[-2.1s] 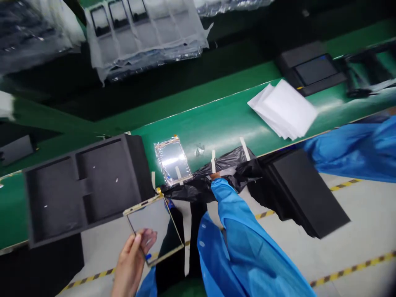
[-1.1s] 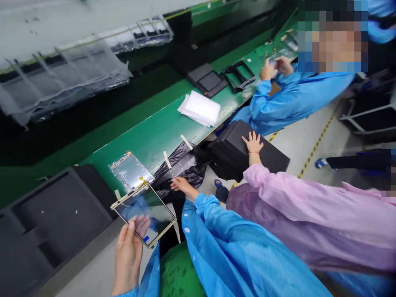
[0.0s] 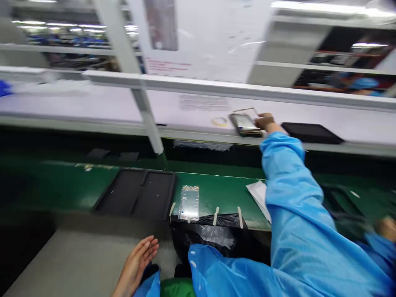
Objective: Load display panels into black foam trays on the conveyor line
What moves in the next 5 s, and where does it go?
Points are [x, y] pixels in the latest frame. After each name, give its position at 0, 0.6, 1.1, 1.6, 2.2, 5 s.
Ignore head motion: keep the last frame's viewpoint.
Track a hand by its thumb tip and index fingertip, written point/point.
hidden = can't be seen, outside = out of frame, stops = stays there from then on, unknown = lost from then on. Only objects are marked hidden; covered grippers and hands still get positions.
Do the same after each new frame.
black-edged display panel: [98, 153] [98, 153] [98, 153] [107, 149] [80, 176] [152, 193]
black-edged display panel: [129, 156] [129, 156] [129, 152] [138, 148] [91, 162] hidden
left hand: [153, 242]/[153, 238] [70, 193]/[73, 194] [89, 152]/[87, 153] [100, 146]/[96, 147] [64, 160]/[65, 164] unknown

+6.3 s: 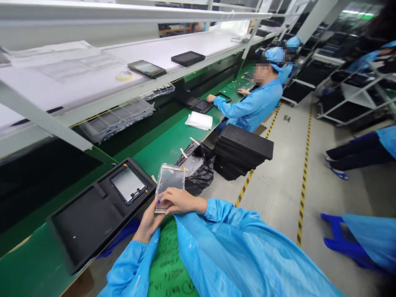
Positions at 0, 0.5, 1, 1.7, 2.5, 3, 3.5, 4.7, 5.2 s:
gold-framed touch glass: [170, 188] [156, 215] [141, 244] [146, 250] [159, 199] [161, 191] [162, 182] hidden [151, 63]
clear protective film: [170, 186] [157, 207] [142, 240] [145, 246] [192, 158] [188, 157] [184, 155] hidden hidden
left hand: [160, 195]/[167, 191] [148, 239]/[151, 215] [131, 274]/[136, 253] [140, 252]/[137, 229] [164, 198]/[164, 201] unknown
right hand: [164, 215]/[161, 203] [168, 190]/[169, 191] [165, 201]/[166, 202] [155, 240]/[150, 225] [189, 155]/[190, 155] unknown

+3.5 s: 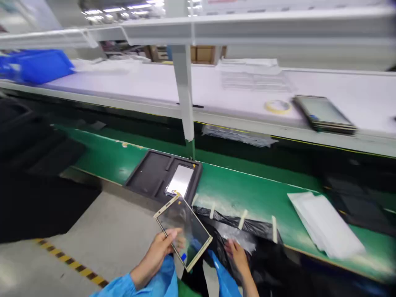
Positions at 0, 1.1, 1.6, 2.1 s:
gold-framed touch glass: [183, 232] hidden [334, 114] [324, 128]
stack of touch glass panels: [324, 115] [324, 115] [324, 115] [296, 132]

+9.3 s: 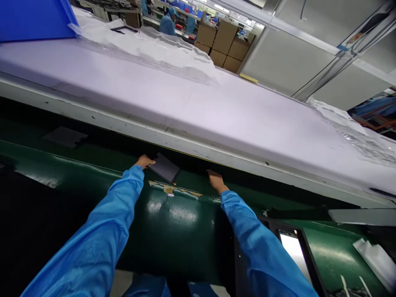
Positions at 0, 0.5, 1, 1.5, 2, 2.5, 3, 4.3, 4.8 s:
black-edged display panel: [148, 212] [157, 242] outside outside outside outside [276, 278] hidden hidden
black-edged display panel: [214, 173] [213, 233] outside outside outside hidden hidden hidden hidden
black-edged display panel: [65, 137] [65, 137] [65, 137] [65, 137] [65, 137] [65, 137] [65, 137] [65, 137] [100, 149]
right hand: [211, 177]/[207, 171] [224, 225]/[216, 210] outside outside outside outside/[281, 292] [265, 271]/[264, 257] [115, 167]/[119, 160] unknown

